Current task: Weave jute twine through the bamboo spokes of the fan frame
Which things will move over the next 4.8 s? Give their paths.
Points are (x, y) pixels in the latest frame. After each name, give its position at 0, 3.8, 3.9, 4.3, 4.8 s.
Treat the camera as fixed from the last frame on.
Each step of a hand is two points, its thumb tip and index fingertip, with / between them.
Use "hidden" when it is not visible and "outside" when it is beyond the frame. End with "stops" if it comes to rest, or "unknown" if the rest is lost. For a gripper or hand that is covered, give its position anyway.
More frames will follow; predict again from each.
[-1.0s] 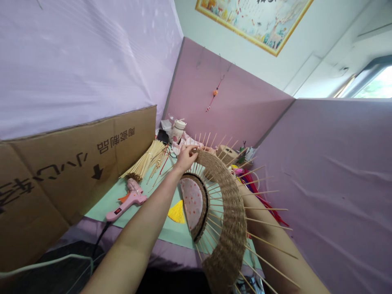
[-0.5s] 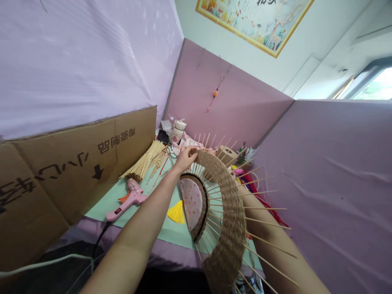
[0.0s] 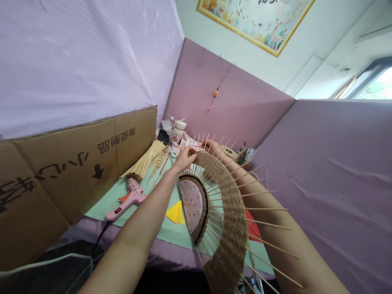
woven bamboo fan frame: (216, 206) (193, 74) (200, 77) (228, 122) (215, 142)
loose jute twine strand: hidden (225, 220) (227, 219) (242, 223) (233, 214)
left hand: (195, 155)/(195, 152) (201, 119)/(196, 116) (198, 117)/(193, 110) (202, 143)/(205, 137) (183, 154)/(186, 147)
right hand: (199, 140)/(200, 141) (226, 121)/(222, 123) (237, 128)/(233, 128) (282, 169)/(274, 166) (257, 192)/(252, 188)

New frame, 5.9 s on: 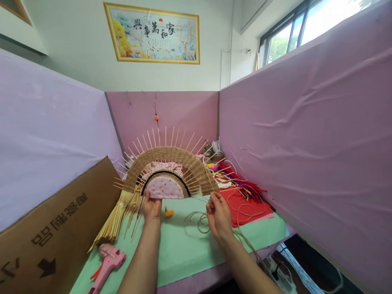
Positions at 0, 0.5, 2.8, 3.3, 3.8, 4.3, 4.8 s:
woven bamboo fan frame: (167, 166) (165, 166) (173, 172) stops
loose jute twine strand: (202, 220) (251, 248) stops
right hand: (211, 193)/(214, 195) (215, 190)/(218, 193) (232, 172)/(219, 168) (230, 182)/(216, 174) (236, 187)/(215, 177) (235, 190)/(217, 181) (240, 189)/(226, 179)

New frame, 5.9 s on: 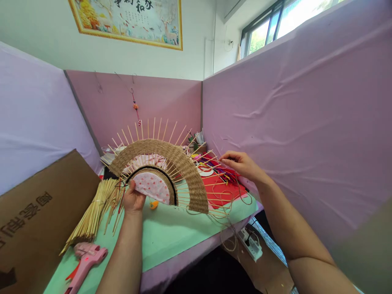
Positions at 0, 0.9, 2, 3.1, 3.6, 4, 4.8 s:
woven bamboo fan frame: (155, 164) (156, 165) (158, 182) (156, 185) (153, 180) (155, 181) (155, 183)
loose jute twine strand: (227, 222) (227, 222) (227, 222) (227, 222) (218, 218) (218, 220) (209, 212)
left hand: (132, 182)/(134, 172) (131, 182)/(133, 173) (144, 184)/(136, 179) (169, 174)/(169, 177) (157, 162)/(159, 166) (164, 165)/(164, 170) (168, 170)/(168, 174)
right hand: (221, 161)/(219, 162) (203, 184)/(197, 182) (183, 188)/(178, 185) (185, 195)/(181, 191) (220, 199)/(218, 200) (216, 198)/(211, 187) (201, 177)/(201, 181)

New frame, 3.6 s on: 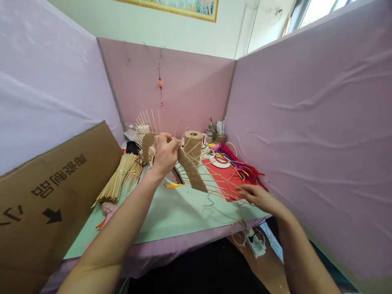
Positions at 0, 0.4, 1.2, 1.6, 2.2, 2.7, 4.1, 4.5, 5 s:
woven bamboo fan frame: (173, 160) (174, 161) (174, 163) (174, 163) (173, 165) (172, 166) (180, 163) (179, 165) (173, 163)
loose jute twine strand: (236, 211) (241, 214) (241, 206) (240, 214) (235, 228) (233, 225) (233, 235) stops
left hand: (179, 143)/(180, 148) (185, 148)/(184, 152) (188, 153)/(187, 157) (187, 153)/(187, 158) (190, 159)/(191, 162) (190, 160)/(190, 162) (205, 183)/(206, 180) (204, 179)/(201, 182) (194, 175)/(193, 176)
right hand: (237, 192)/(234, 193) (236, 190)/(229, 179) (224, 166)/(223, 170) (220, 177)/(218, 179) (208, 189)/(203, 184) (204, 187)/(201, 180) (207, 184)/(202, 180) (205, 185)/(201, 183) (205, 191)/(200, 190)

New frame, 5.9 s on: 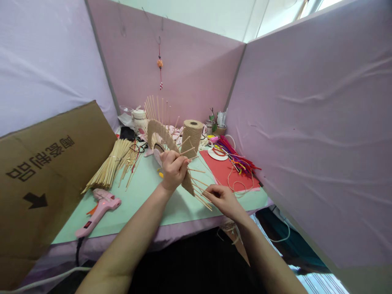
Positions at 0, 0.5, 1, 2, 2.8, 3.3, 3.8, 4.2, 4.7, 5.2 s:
woven bamboo fan frame: (168, 149) (166, 149) (167, 134) (174, 135) (174, 138) (176, 139) stops
loose jute twine strand: (230, 226) (236, 208) (238, 198) (212, 204) (236, 202) (237, 203) (234, 202) (238, 204) (225, 217) (225, 219)
left hand: (188, 160)/(188, 162) (187, 157)/(187, 159) (185, 132)/(184, 132) (198, 156)/(200, 153) (200, 161)/(202, 157) (201, 160)/(202, 155) (201, 161)/(201, 157) (202, 161)/(201, 155) (201, 161)/(202, 157) (202, 161)/(204, 155)
right hand: (203, 192)/(206, 198) (195, 195)/(193, 184) (195, 167)/(190, 161) (205, 166)/(209, 158) (208, 170)/(211, 165) (208, 173)/(210, 167) (231, 163)/(229, 166) (235, 171)/(234, 173) (205, 183)/(208, 188) (208, 182)/(211, 188)

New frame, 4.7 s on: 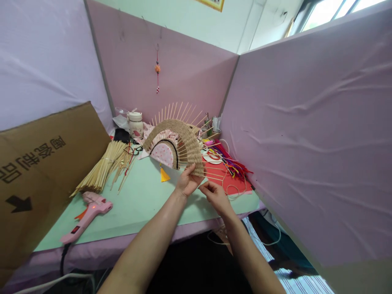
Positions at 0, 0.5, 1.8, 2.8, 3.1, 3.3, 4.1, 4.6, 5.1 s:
loose jute twine strand: (218, 220) (218, 223) (212, 213) (230, 208) (232, 211) (230, 207) (230, 206) (220, 200) (225, 201)
left hand: (195, 165)/(196, 161) (196, 165)/(199, 158) (198, 165)/(197, 156) (201, 171)/(202, 161) (201, 171)/(202, 160) (201, 171)/(202, 160) (201, 171)/(201, 160) (202, 171)/(204, 164) (202, 171)/(204, 164)
right hand: (199, 186)/(202, 191) (202, 186)/(205, 191) (205, 197)/(206, 203) (224, 178)/(225, 182) (229, 184)/(229, 186) (229, 178)/(227, 180) (231, 172)/(230, 173) (208, 157)/(206, 158) (221, 164)/(222, 167)

